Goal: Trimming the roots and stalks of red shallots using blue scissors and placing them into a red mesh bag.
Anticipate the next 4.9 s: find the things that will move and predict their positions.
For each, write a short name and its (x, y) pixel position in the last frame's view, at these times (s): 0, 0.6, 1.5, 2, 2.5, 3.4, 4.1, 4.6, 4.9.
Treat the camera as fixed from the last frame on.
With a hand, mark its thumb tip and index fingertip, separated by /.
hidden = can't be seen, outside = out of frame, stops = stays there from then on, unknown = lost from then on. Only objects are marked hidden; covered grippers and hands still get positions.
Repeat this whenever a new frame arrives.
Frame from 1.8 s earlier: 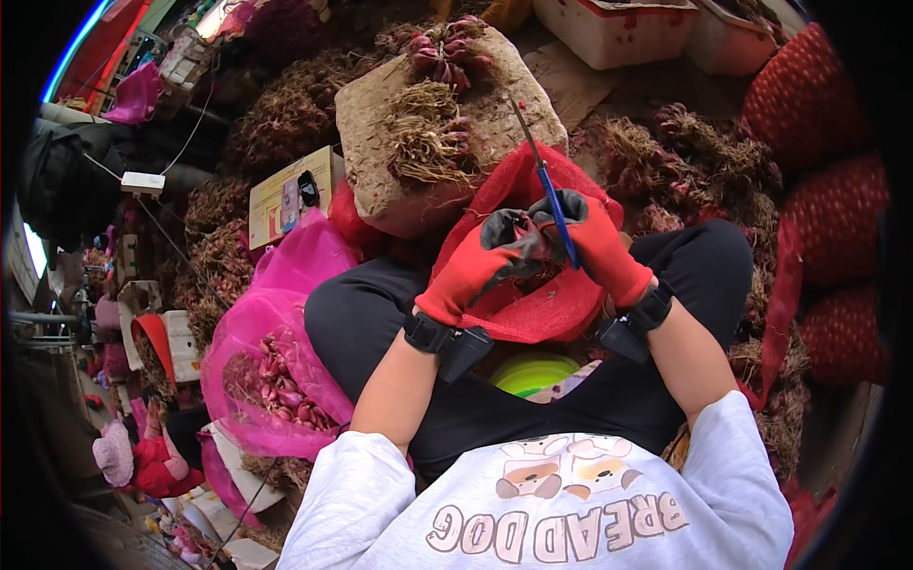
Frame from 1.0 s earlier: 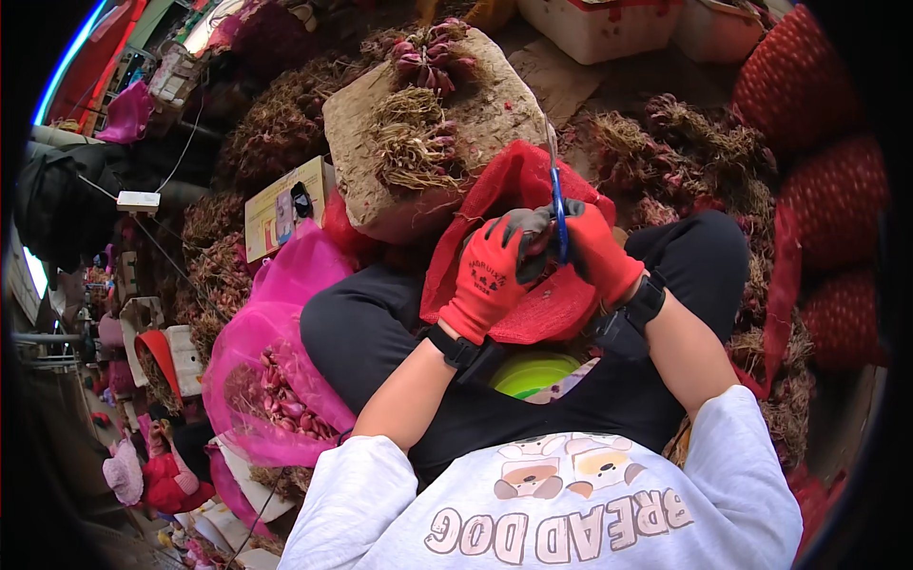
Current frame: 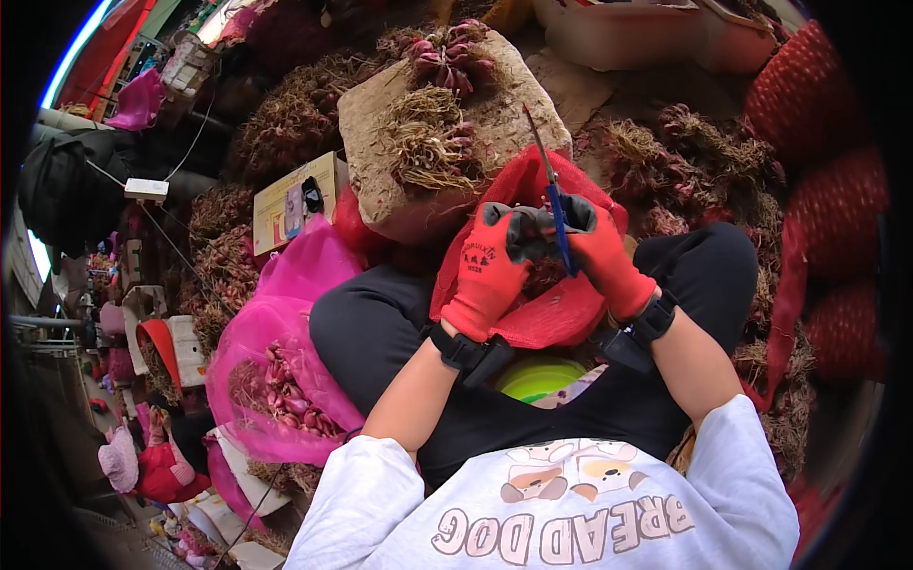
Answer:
blue-handled scissors: (552, 184) (562, 169) (583, 169) (573, 183) (573, 173) (550, 183) (557, 226) (561, 230) (554, 247)
red shallot: (534, 228) (539, 227) (557, 229) (541, 219) (540, 214) (543, 232) (457, 191) (474, 206) (482, 212)
left hand: (527, 252)/(531, 223) (520, 249)/(524, 222) (527, 240)/(535, 231) (542, 249)/(531, 245) (525, 242)/(521, 219) (535, 240)/(541, 225) (427, 190)/(442, 193) (443, 200)/(454, 206) (450, 202)/(463, 208)
right hand: (544, 226)/(542, 213) (547, 212)/(541, 204) (563, 207)/(557, 194) (563, 213)/(549, 210) (556, 212)/(546, 204) (549, 224)/(539, 222) (569, 258)/(572, 222) (585, 257)/(589, 227) (580, 263)/(580, 235)

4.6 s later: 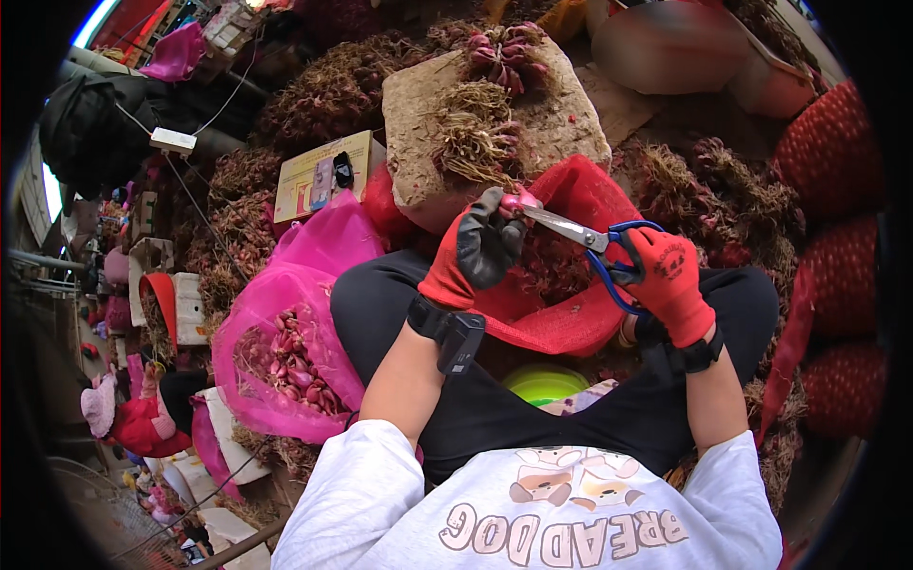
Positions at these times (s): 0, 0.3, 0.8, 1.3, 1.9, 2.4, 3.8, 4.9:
blue-handled scissors: (596, 241) (587, 256) (619, 200) (627, 203) (604, 209) (613, 207) (592, 218) (597, 245)
red shallot: (516, 204) (525, 210) (585, 242) (566, 232) (569, 227) (578, 236) (559, 227) (509, 201)
left hand: (486, 193)/(498, 200) (495, 195)/(507, 204) (572, 260)/(588, 239) (564, 243)/(565, 215) (566, 243)/(563, 206) (566, 247)/(571, 214) (554, 234)/(556, 204) (506, 207)/(506, 177)
right hand: (615, 270)/(624, 241) (609, 275)/(614, 248) (600, 230)/(587, 218) (595, 232)/(586, 219) (588, 248)/(583, 235) (586, 245)/(581, 229) (592, 258)/(588, 241) (610, 268)/(611, 245)

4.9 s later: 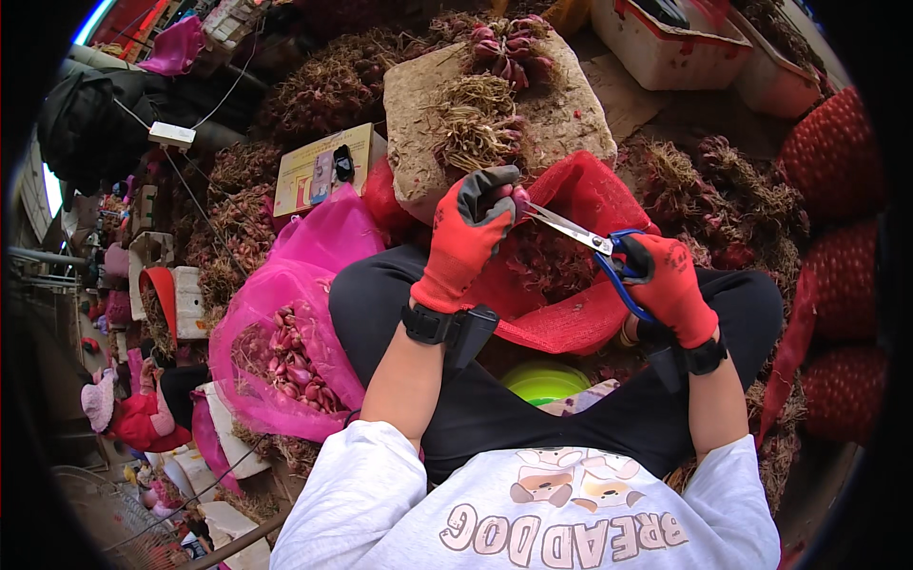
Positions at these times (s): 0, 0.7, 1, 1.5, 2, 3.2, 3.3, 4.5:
blue-handled scissors: (602, 245) (605, 236) (604, 246) (605, 204) (582, 218) (578, 230) (574, 231) (606, 214)
red shallot: (514, 198) (525, 213) (516, 207) (564, 240) (570, 251) (565, 252) (562, 252) (583, 231)
left hand: (510, 205)/(510, 174) (525, 214)/(527, 190) (518, 208)/(519, 182) (565, 243)/(565, 215) (568, 254)/(574, 231) (571, 265)/(570, 229) (572, 266)/(570, 230) (571, 243)/(571, 221)
right hand: (615, 269)/(617, 246) (617, 262)/(618, 240) (618, 269)/(618, 249) (598, 247)/(593, 238) (586, 249)/(589, 225) (585, 261)/(588, 232) (585, 261)/(588, 232) (588, 252)/(584, 221)

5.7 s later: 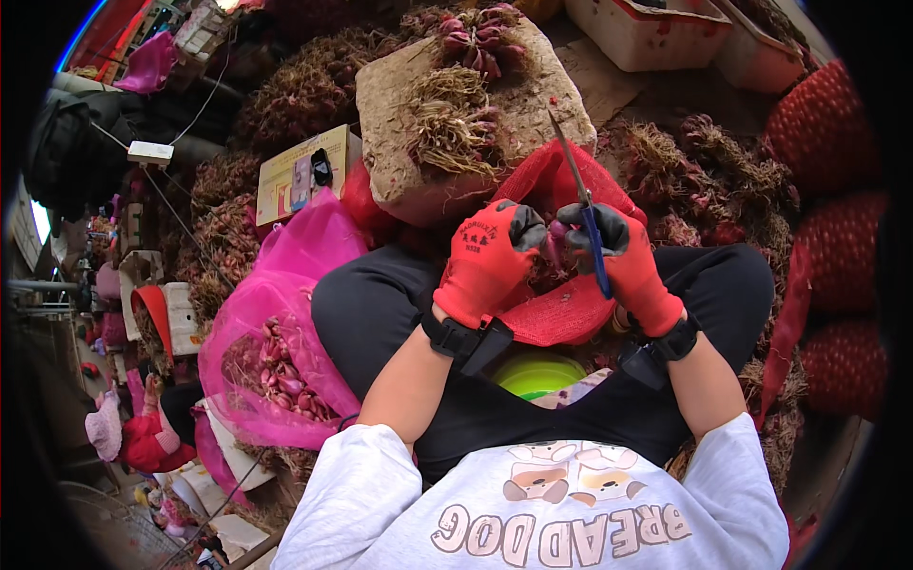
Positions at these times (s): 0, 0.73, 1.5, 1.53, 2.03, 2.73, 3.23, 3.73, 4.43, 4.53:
blue-handled scissors: (586, 201) (603, 184) (604, 149) (605, 142) (633, 169) (589, 49) (550, 75) (489, 148) (531, 136) (560, 133)
red shallot: (558, 232) (560, 228) (255, 378) (269, 382) hidden hidden hidden hidden hidden hidden
red shallot: hidden hidden hidden hidden hidden hidden hidden (427, 131) (515, 206) (529, 204)
bunch of shallots with dry stalks: (455, 123) (455, 123) (455, 123) (455, 123) (455, 123) (418, 135) (467, 100) stops
left hand: (537, 236)/(532, 221) (519, 226)/(509, 226) (260, 388)/(236, 375) (271, 392)/(244, 380) (297, 349)/(265, 316) (485, 123)/(472, 112) (416, 93)/(417, 87) (415, 118)/(421, 119) (495, 196)/(506, 182) (495, 210)/(509, 203)
right hand: (572, 239)/(565, 214) (581, 229)/(575, 206) (590, 168)/(571, 158) (588, 168)/(570, 160) (639, 191)/(638, 167) (591, 62)/(572, 77) (550, 96)/(536, 106) (493, 167)/(488, 176) (539, 186)/(527, 186) (556, 187)/(544, 189)

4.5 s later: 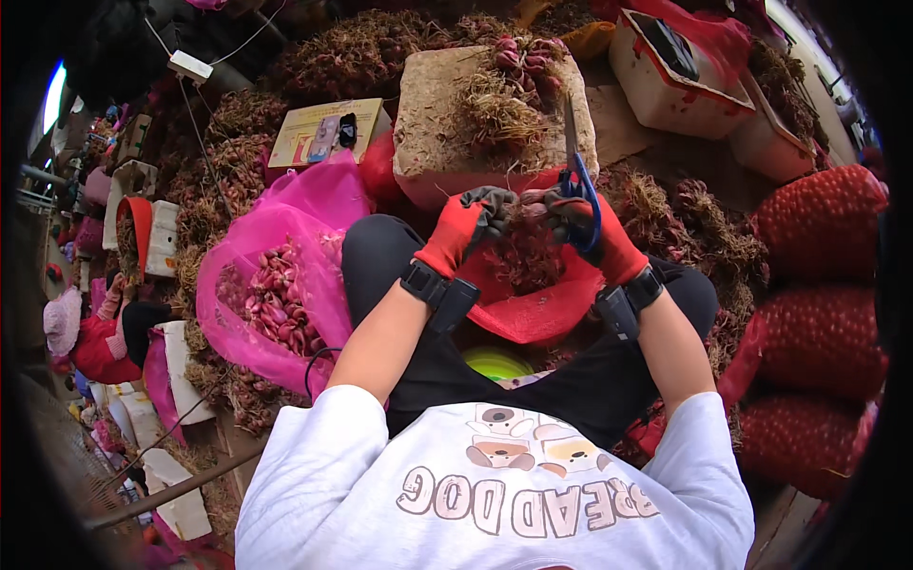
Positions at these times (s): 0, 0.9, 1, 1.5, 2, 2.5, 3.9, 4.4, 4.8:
blue-handled scissors: (573, 162) (601, 189) (602, 199) (595, 198) (575, 194) (597, 191) (560, 227) (572, 241) (568, 246)
red shallot: (532, 211) (556, 222) (567, 212) (558, 219) (546, 223) (569, 225) (516, 198) stops
left hand: (502, 208)/(515, 206) (532, 216)/(545, 207) (525, 210)/(540, 193) (537, 231)/(544, 225) (532, 240)/(535, 205) (543, 218)/(562, 223) (500, 190)/(520, 192) (523, 205)/(524, 181) (523, 208)/(527, 191)
right hand: (558, 202)/(548, 202) (581, 221)/(576, 216) (584, 224)/(578, 218) (568, 227)/(564, 220) (553, 228)/(558, 208) (571, 221)/(561, 209) (545, 258)/(569, 232) (561, 267)/(572, 260) (567, 265)/(579, 255)

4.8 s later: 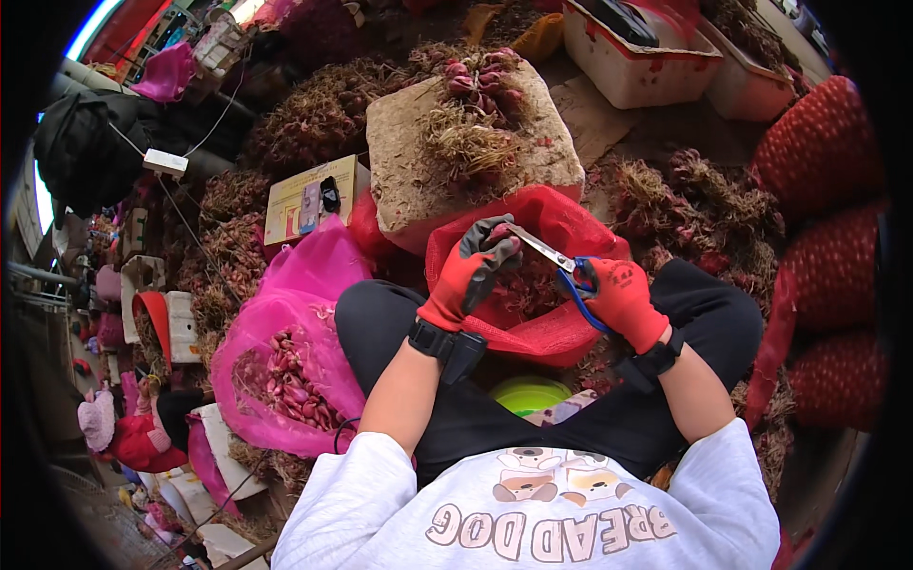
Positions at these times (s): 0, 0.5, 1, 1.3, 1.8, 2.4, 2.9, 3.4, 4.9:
blue-handled scissors: (566, 264) (568, 231) (558, 229) (544, 243) (570, 215) (571, 210) (570, 223) (554, 236) (579, 213)
red shallot: (501, 232) (540, 264) (533, 241) (529, 247) (524, 243) (555, 259) (555, 269) (554, 271) (554, 254)
left hand: (508, 239)/(509, 219) (534, 279)/(542, 252) (520, 253)/(529, 241) (511, 255)/(525, 249) (515, 253)/(527, 248) (514, 261)/(520, 251) (537, 268)/(539, 259) (533, 254)/(541, 248) (536, 276)/(537, 261)
right hand: (570, 284)/(580, 270) (565, 264)/(561, 265) (539, 260)/(538, 244) (539, 262)/(545, 244) (545, 250)/(535, 244) (557, 238)/(544, 244) (556, 250)/(552, 257) (557, 253)/(542, 262) (566, 248)/(565, 251)

